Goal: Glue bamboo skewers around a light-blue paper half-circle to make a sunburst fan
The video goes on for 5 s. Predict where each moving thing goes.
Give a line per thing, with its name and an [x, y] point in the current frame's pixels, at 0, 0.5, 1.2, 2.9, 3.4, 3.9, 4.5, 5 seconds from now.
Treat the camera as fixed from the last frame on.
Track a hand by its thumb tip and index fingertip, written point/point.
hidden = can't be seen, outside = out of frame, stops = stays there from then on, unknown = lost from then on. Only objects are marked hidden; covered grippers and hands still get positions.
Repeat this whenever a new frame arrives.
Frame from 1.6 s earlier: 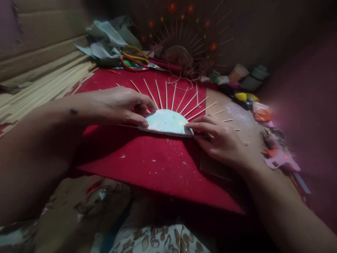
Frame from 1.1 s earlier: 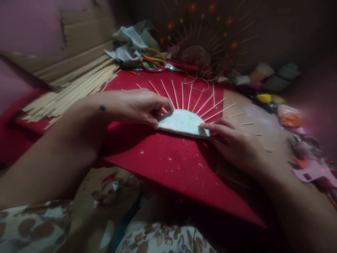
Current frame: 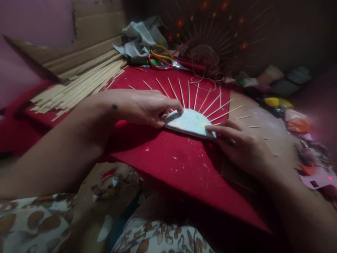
light-blue half-circle fan with bamboo skewers: [189, 122] [189, 122] [189, 122] [190, 121] [190, 121] [190, 117] [188, 121] [183, 117]
left hand: [163, 122]/[178, 119] [164, 122]/[179, 119] [169, 116]/[171, 117] unknown
right hand: [216, 137]/[203, 130] [216, 137]/[205, 131] [226, 132]/[216, 130] [212, 134]/[207, 134] [214, 137]/[205, 136] [215, 133]/[212, 129] [177, 151]/[188, 113] [178, 146]/[188, 113]

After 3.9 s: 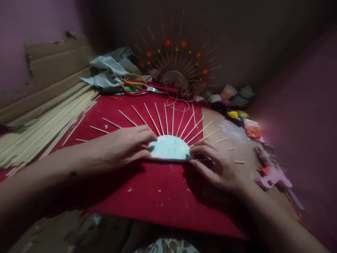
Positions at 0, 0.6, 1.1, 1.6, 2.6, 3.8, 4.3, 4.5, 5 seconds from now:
light-blue half-circle fan with bamboo skewers: [169, 148] [169, 148] [163, 148] [156, 149] [141, 150] [168, 154] [165, 150] [168, 149] [168, 151]
right hand: [193, 159]/[189, 156] [162, 182]/[168, 139] [162, 178]/[168, 139] [133, 147]/[135, 126] [138, 148]/[135, 130] [170, 134]/[168, 128] [167, 132]/[168, 122] [174, 120]/[173, 118] [171, 122]/[169, 117]

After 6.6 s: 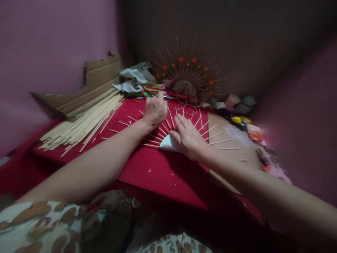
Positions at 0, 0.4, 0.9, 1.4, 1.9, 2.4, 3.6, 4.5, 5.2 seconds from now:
left hand: [165, 102]/[165, 94] [167, 103]/[167, 96] [168, 104]/[169, 96] [168, 105]/[169, 97] [169, 105]/[170, 97] [169, 103]/[170, 97] [171, 105]/[173, 99] [172, 108]/[174, 101] [173, 109]/[175, 103]
right hand: [169, 133]/[173, 119] [169, 173]/[173, 147] [184, 145]/[180, 141] [189, 151]/[192, 158] [165, 251]/[153, 208] unknown

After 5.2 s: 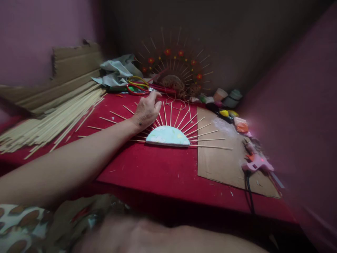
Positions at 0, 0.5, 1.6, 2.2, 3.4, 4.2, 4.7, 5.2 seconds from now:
light-blue half-circle fan with bamboo skewers: [167, 136] [167, 136] [167, 136] [167, 136] [167, 136] [167, 136] [167, 136] [172, 142]
left hand: [160, 103]/[163, 97] [160, 102]/[163, 97] [164, 105]/[166, 101] [185, 134]/[182, 122] [183, 121]/[180, 113] [181, 119]/[176, 106] [168, 143]/[171, 130] [171, 150]/[174, 134]

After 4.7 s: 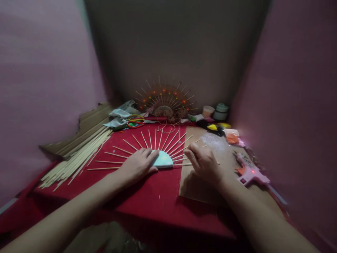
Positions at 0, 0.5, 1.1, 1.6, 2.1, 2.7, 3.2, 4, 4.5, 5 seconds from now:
light-blue half-circle fan with bamboo skewers: [160, 160] [160, 166] [117, 66] [148, 112] [161, 122] [175, 133] [176, 131] [183, 138] stops
left hand: [156, 167]/[159, 154] [156, 173]/[158, 158] [104, 64]/[127, 74] [143, 106]/[149, 102] unknown
right hand: [185, 151]/[189, 159] [185, 159]/[189, 164] [179, 151]/[180, 147] [205, 132]/[195, 131] [185, 142]/[183, 138] [189, 139]/[188, 141] [190, 141]/[188, 143] [185, 155]/[181, 154] [190, 140]/[188, 133] [182, 149]/[190, 125]

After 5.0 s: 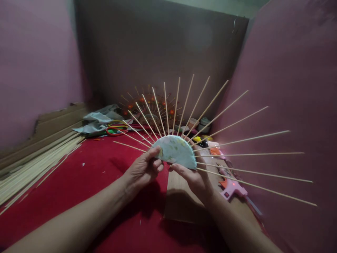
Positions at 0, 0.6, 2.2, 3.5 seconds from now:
light-blue half-circle fan with bamboo skewers: [173, 151] [172, 147] [165, 152] [173, 150]
left hand: [163, 147]/[159, 150] [169, 152]/[169, 153] [167, 156]/[167, 156] [159, 149]/[159, 150]
right hand: [172, 164]/[180, 138] [177, 157]/[176, 154] [182, 152]/[183, 149] [185, 149]/[187, 145]

